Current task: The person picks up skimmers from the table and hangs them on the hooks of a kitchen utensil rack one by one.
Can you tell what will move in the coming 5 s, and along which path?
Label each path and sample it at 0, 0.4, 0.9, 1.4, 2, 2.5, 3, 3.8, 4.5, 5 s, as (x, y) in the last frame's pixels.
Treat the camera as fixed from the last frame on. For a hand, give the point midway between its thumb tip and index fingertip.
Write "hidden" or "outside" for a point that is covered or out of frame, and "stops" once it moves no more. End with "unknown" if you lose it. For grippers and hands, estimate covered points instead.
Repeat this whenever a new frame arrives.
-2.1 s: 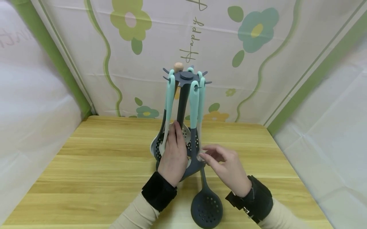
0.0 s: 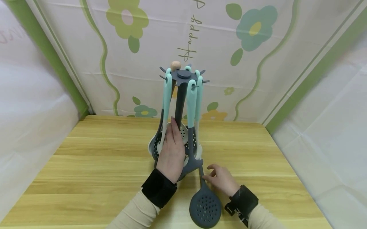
dark gray skimmer with mint handle: (202, 180) (202, 180) (202, 179) (202, 179) (204, 178) (208, 174) (209, 172) (211, 166) (214, 160) (215, 155)
right hand: (205, 175) (202, 177) (201, 178) (201, 179) (204, 178) (207, 173) (209, 170) (211, 167) (213, 162) (214, 161)

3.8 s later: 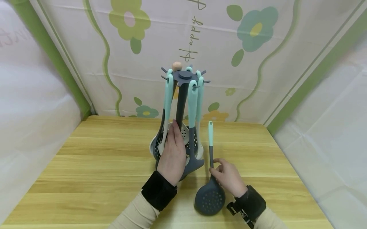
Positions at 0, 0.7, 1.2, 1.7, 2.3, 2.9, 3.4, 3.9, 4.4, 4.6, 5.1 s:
dark gray skimmer with mint handle: (212, 166) (215, 159) (216, 155) (219, 151) (219, 150) (218, 147) (211, 145) (202, 142) (190, 141) (186, 141) (181, 140)
left hand: (177, 133) (177, 136) (179, 133) (179, 134) (179, 135) (180, 137) (179, 139) (179, 141) (175, 142) (173, 141) (167, 141)
right hand: (212, 167) (214, 162) (215, 161) (217, 159) (216, 160) (214, 161) (208, 161) (199, 161) (190, 161) (186, 161) (181, 160)

